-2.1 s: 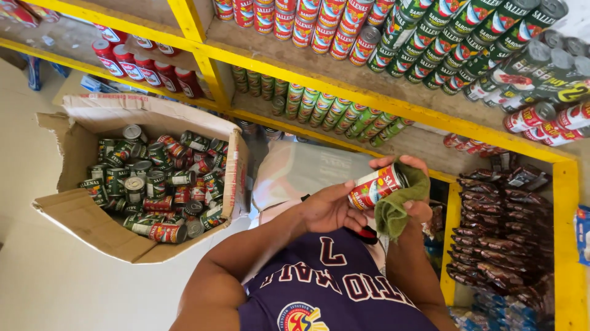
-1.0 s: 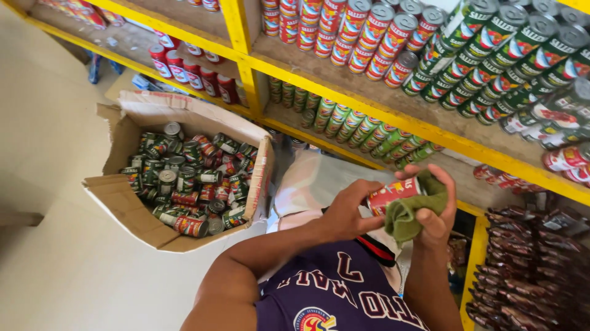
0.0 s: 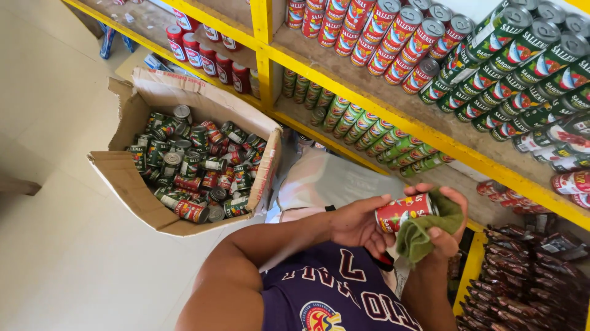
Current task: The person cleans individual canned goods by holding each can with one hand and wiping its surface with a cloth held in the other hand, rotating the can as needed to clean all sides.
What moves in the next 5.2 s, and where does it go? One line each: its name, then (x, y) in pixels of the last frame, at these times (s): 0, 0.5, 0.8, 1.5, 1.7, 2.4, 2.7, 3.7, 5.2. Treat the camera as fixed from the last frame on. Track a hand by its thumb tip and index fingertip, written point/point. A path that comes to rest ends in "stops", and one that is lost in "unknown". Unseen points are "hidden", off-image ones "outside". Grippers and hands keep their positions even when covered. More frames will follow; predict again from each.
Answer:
red sardine can: (405, 212) (408, 208) (409, 211) (405, 182) (409, 186) (406, 215) (396, 214) (390, 209) (368, 142)
green cloth: (427, 231) (432, 227) (434, 228) (396, 214) (404, 216) (438, 209) (409, 236) (395, 232) (389, 208)
left hand: (383, 194)/(400, 228) (386, 199)/(400, 204) (385, 199)/(404, 226) (392, 194)/(404, 181) (398, 199)/(406, 177) (400, 215)/(410, 205) (387, 211)/(401, 203) (380, 199)/(382, 205) (347, 125)/(378, 127)
right hand: (433, 227)/(445, 188) (439, 222)/(451, 183) (441, 226)/(447, 183) (402, 211)/(432, 167) (420, 202)/(441, 166) (463, 197)/(457, 161) (430, 224)/(434, 185) (397, 230)/(407, 194) (409, 197)/(412, 174)

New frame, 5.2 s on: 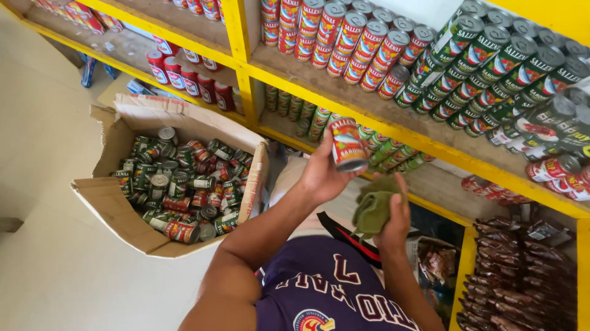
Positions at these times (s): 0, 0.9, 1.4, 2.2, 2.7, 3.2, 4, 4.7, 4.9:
red sardine can: (348, 144) (350, 153) (349, 149) (348, 160) (350, 165) (351, 172) (352, 172) (350, 174) (344, 171)
green cloth: (374, 208) (390, 194) (400, 221) (380, 178) (380, 188) (386, 198) (383, 197) (383, 184) (369, 200)
left hand: (325, 130)/(355, 129) (334, 143)/(354, 139) (337, 140)/(351, 131) (335, 150)/(353, 154) (350, 165)/(344, 146) (351, 174)/(346, 150) (351, 176)/(345, 153) (350, 173)/(344, 157) (340, 162)/(338, 151)
right hand: (391, 194)/(393, 172) (422, 184)/(420, 161) (411, 201)/(386, 189) (381, 190)/(399, 168) (371, 196)/(385, 172) (382, 201)/(396, 177) (387, 184)/(393, 172) (380, 177)/(395, 165) (367, 191)/(378, 180)

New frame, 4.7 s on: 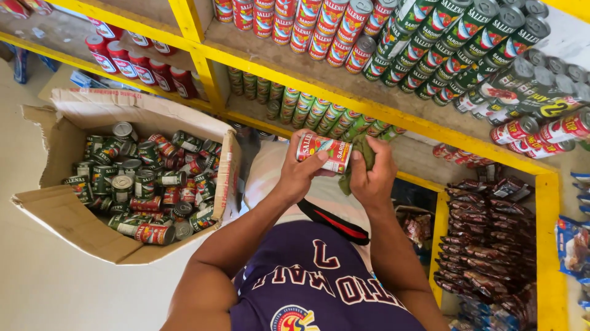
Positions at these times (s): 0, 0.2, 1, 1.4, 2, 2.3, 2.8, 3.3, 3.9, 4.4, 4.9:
red sardine can: (324, 153) (318, 150) (322, 156) (321, 154) (330, 161) (326, 159) (327, 164) (338, 161) (353, 178) (362, 174) (377, 183)
green cloth: (359, 160) (346, 178) (357, 180) (352, 185) (401, 175) (388, 181) (380, 176) (348, 181) (353, 200) (372, 198) (391, 205)
left hand: (324, 152)/(316, 135) (312, 142)/(310, 130) (322, 153)/(317, 136) (322, 153)/(316, 135) (316, 158)/(334, 127) (311, 160)/(327, 128) (312, 149)/(333, 149) (329, 164)/(332, 157) (333, 174)/(344, 177) (355, 181)/(342, 170) (356, 182)/(371, 189)
right hand: (355, 153)/(369, 139) (343, 169)/(353, 156) (355, 168)/(362, 159) (352, 173)/(359, 163) (422, 168)/(431, 151) (417, 172)/(417, 157) (406, 161)/(397, 150) (372, 190)/(370, 149) (353, 196)/(376, 147) (381, 184)/(381, 149) (400, 194)/(401, 156)

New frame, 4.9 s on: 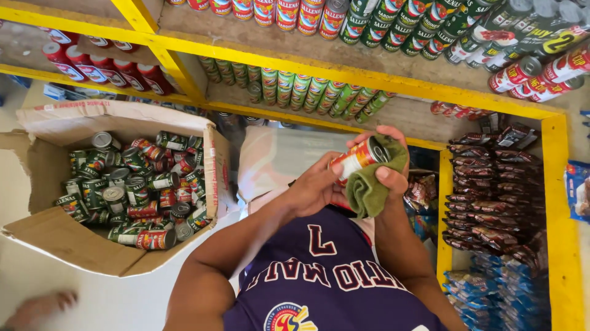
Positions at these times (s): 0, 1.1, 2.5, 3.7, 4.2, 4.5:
red sardine can: (358, 160) (355, 170) (340, 155) (326, 164) (328, 158) (312, 147)
green cloth: (374, 182) (378, 188) (357, 146) (338, 169) (346, 144) (315, 154)
left hand: (336, 162)/(354, 166) (341, 173)/(341, 161) (332, 157)/(344, 140) (316, 146)/(336, 145) (329, 150)/(335, 142) (307, 133)/(322, 134)
right hand: (381, 169)/(379, 126) (385, 174)/(374, 131) (369, 129)/(371, 99) (341, 150)/(346, 125) (337, 149)/(343, 127) (313, 165)/(325, 131)

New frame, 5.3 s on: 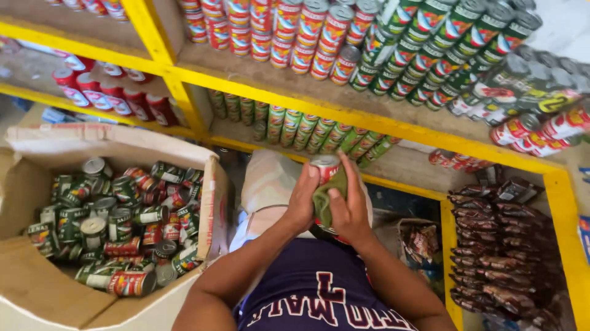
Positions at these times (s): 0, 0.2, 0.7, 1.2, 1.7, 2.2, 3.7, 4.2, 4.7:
red sardine can: (324, 180) (325, 184) (327, 186) (336, 118) (327, 91) (334, 97) (330, 112) (335, 103) (332, 105)
green cloth: (330, 194) (333, 192) (337, 187) (349, 143) (381, 109) (332, 106) (340, 105) (331, 106) (346, 94)
left hand: (313, 167)/(329, 159) (311, 170)/(329, 170) (317, 173)/(333, 170) (319, 102)/(340, 104) (329, 98)/(315, 78) (322, 119)/(322, 90) (332, 127)/(326, 98) (325, 128)/(327, 97) (336, 122)/(328, 91)
right hand: (331, 191)/(347, 155) (342, 184)/(345, 156) (347, 180)/(347, 152) (343, 145)/(366, 112) (378, 115)/(399, 93) (330, 136)/(321, 104) (336, 128)/(338, 101) (334, 127)/(332, 103) (335, 112)/(339, 91)

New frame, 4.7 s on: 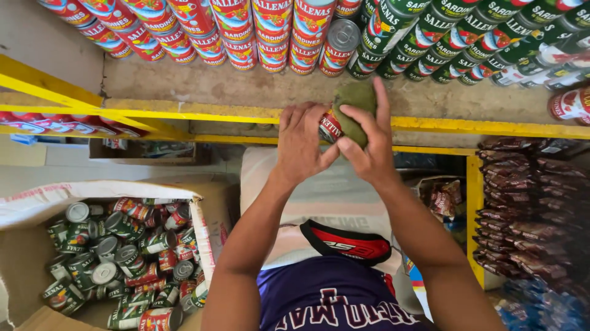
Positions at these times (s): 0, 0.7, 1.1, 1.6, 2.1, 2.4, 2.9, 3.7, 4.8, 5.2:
red sardine can: (336, 123) (343, 112) (338, 125) (331, 120) (327, 128) (325, 134) (325, 126) (338, 119) (332, 128) (332, 118)
green cloth: (355, 110) (330, 132) (349, 107) (357, 110) (346, 109) (334, 119) (343, 116) (320, 138) (353, 109) (316, 142)
left hand: (343, 142)/(327, 106) (336, 143)/(328, 107) (337, 145)/(328, 110) (310, 132)/(314, 123) (330, 152)/(314, 120) (334, 156)/(316, 123) (332, 149)/(310, 120) (333, 155)/(320, 121) stops
right hand: (340, 140)/(344, 107) (335, 140)/(338, 117) (339, 135)/(342, 110) (351, 122)/(358, 95) (338, 137)/(340, 110) (336, 141)/(333, 120) (345, 127)/(343, 105) (328, 148)/(323, 128) (350, 116)/(354, 94) (325, 154)/(321, 135)

